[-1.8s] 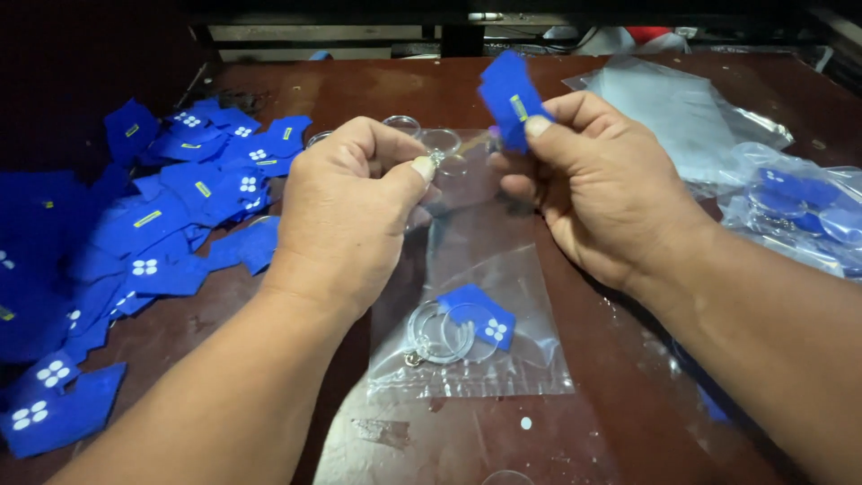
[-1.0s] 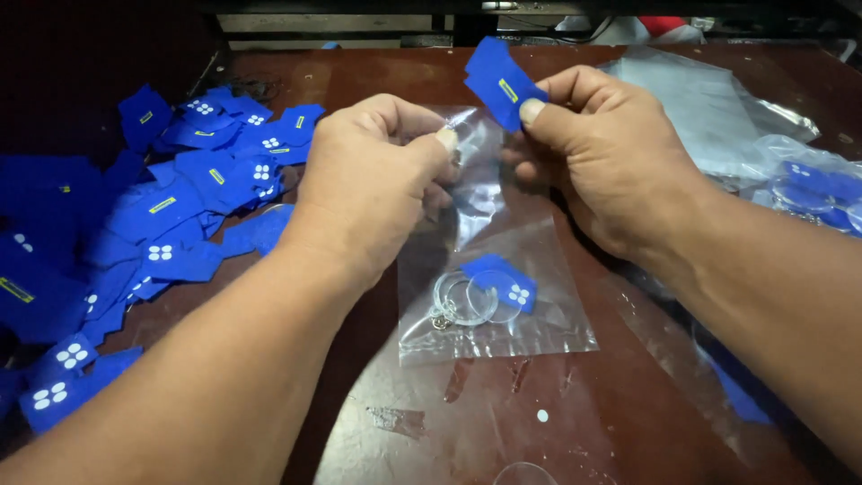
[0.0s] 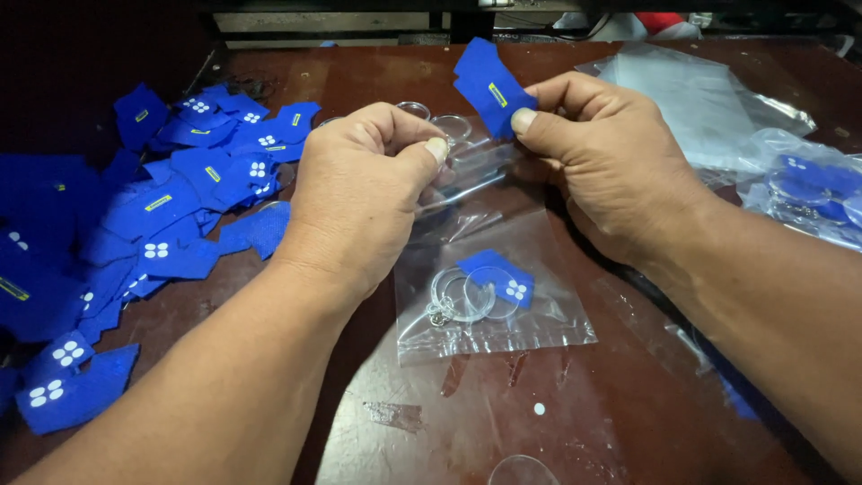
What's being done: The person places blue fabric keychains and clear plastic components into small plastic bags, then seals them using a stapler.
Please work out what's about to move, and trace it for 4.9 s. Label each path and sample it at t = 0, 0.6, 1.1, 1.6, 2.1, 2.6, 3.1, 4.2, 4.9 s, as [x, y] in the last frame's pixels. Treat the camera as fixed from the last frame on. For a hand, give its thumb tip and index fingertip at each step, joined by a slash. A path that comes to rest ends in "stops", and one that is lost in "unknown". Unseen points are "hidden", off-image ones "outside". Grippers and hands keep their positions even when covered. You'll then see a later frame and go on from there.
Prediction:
blue fabric piece with yellow label: [493, 89] [477, 148] [465, 170] [460, 179] [497, 136] [507, 120] [516, 121] [563, 32] [499, 97]
left hand: [439, 148]/[446, 156] [435, 145]/[442, 152] [426, 136]/[430, 146] [426, 139]/[424, 148] [427, 141]/[429, 150] [421, 131]/[427, 136] [434, 152]/[432, 139] [438, 165]/[441, 152] [441, 161]/[439, 155]
right hand: [511, 119]/[512, 111] [542, 83]/[525, 92] [501, 157]/[484, 143] [480, 189]/[479, 171] [518, 130]/[515, 137] [535, 128]/[527, 122] [522, 143]/[522, 102] [578, 69]/[584, 64] [514, 129]/[533, 127]

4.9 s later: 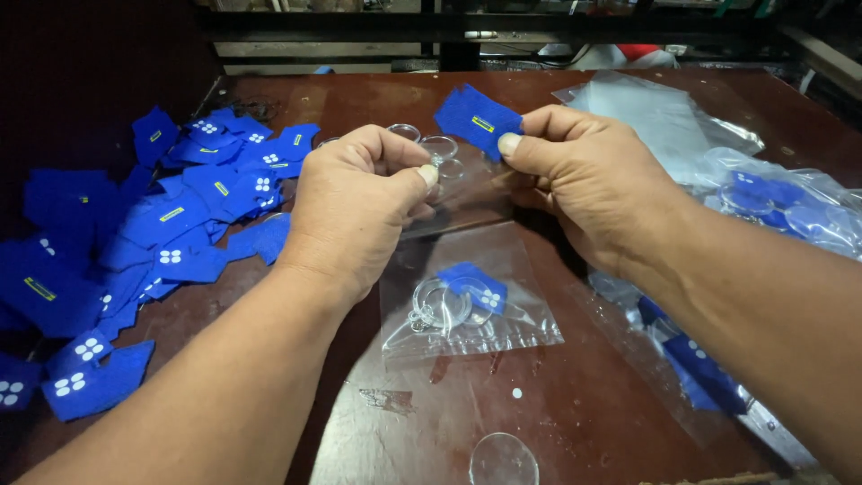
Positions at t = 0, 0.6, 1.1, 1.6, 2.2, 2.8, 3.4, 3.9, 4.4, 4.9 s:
blue fabric piece with yellow label: [480, 121] [478, 162] [504, 257] [498, 230] [533, 167] [537, 170] [540, 167] [538, 107] [475, 151] [507, 207]
left hand: [430, 176]/[428, 171] [427, 159]/[426, 171] [425, 159]/[424, 171] stops
right hand: [494, 148]/[510, 146] [493, 156]/[490, 138] [535, 143]/[536, 123] [510, 238]/[531, 239] [542, 188]/[535, 169] [548, 180]/[547, 181] [552, 177]/[547, 175] [534, 113]/[544, 115] [484, 136]/[491, 121] [514, 142]/[509, 129]

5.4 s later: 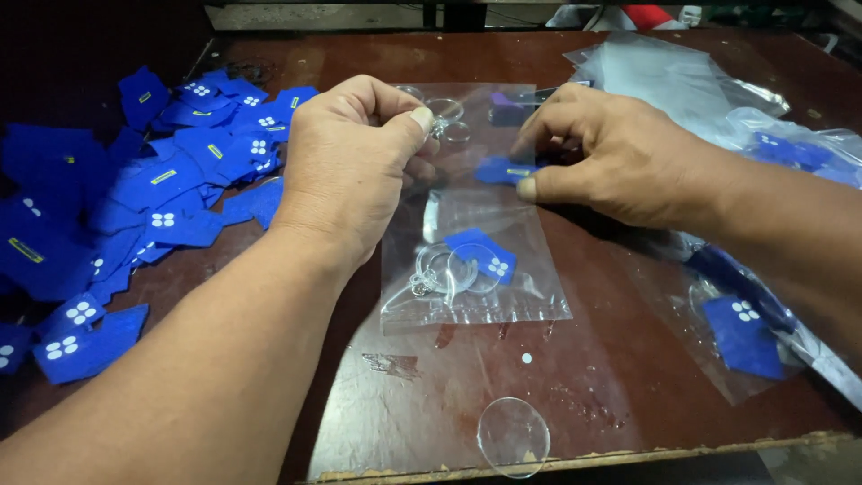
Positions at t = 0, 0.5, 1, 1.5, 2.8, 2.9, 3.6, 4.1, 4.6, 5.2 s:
blue fabric piece with yellow label: [508, 171] [514, 127] [523, 37] [495, 77] [516, 58] [515, 64] [514, 73] [509, 82] [510, 84] [498, 91]
right hand: [522, 188]/[517, 163] [536, 121]/[527, 113] [537, 46]/[552, 34] [515, 79]/[527, 79] [522, 76]/[534, 72] [521, 80]/[533, 78] [523, 85]/[533, 90] [519, 89]/[528, 94] [518, 93]/[529, 92] [504, 111]/[521, 105]

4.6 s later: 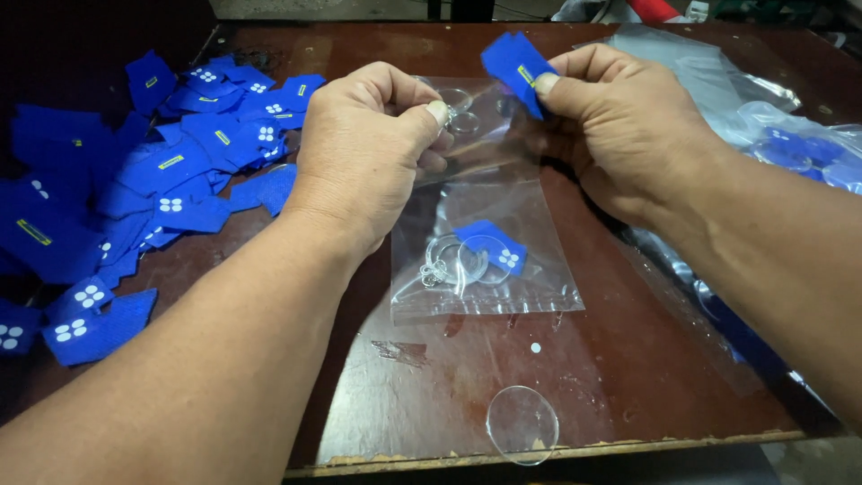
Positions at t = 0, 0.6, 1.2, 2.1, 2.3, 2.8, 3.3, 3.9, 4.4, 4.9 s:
blue fabric piece with yellow label: [521, 73] [509, 80] [512, 77] [508, 76] [509, 77] [513, 70] [512, 83] [515, 92] [529, 87] [512, 126]
right hand: [529, 82]/[540, 82] [515, 100]/[532, 95] [522, 96]/[529, 90] [506, 108]/[522, 98] [506, 105]/[525, 98] [514, 93]/[527, 95] [514, 93]/[526, 89] [530, 63]/[531, 38] [535, 52]/[547, 68] [505, 102]/[521, 93]

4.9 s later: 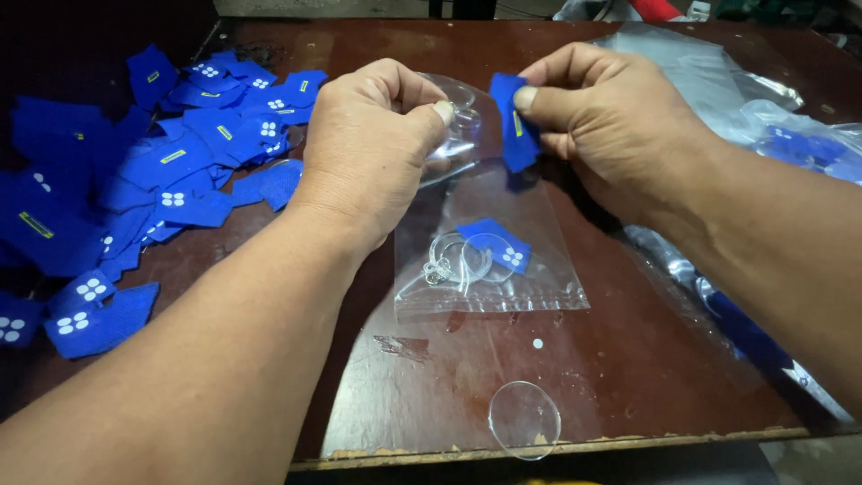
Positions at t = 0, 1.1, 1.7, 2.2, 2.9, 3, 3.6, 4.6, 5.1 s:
clear plastic bag with keychain parts: [485, 205] [492, 206] [501, 184] stops
blue fabric piece with yellow label: [516, 123] [554, 50] [559, 18] [563, 29] [531, 54] [532, 54] [518, 102] [572, 128] outside
left hand: [449, 111]/[446, 118] [446, 124]/[450, 114] [457, 106]/[454, 96] [454, 112]/[458, 104] [462, 109]/[464, 112] [459, 109]/[464, 114] [459, 100]/[460, 112] [454, 105]/[459, 113] [462, 82]/[459, 113]
right hand: [509, 98]/[525, 90] [548, 74]/[566, 54] [557, 30]/[569, 18] [572, 39]/[578, 36] [547, 61]/[554, 66] [547, 63]/[553, 64] [578, 24]/[544, 45] [576, 100]/[564, 111] outside/[585, 3]

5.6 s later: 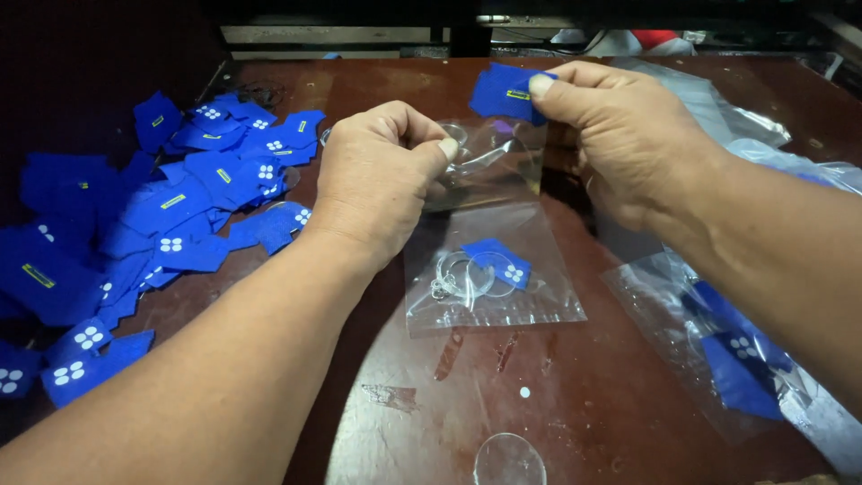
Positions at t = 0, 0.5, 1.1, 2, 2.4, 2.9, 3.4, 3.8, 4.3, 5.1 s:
blue fabric piece with yellow label: [512, 93] [504, 107] [503, 116] [514, 86] [531, 71] [535, 73] [517, 99] [507, 105] [514, 94] [500, 93]
right hand: [527, 84]/[523, 97] [510, 120]/[513, 106] [513, 127]/[510, 123] [510, 115]/[525, 103] [519, 87]/[530, 94] [515, 104]/[526, 104] [501, 130]/[519, 126] [498, 141]/[502, 134] [506, 124]/[517, 125] [501, 129]/[510, 129]

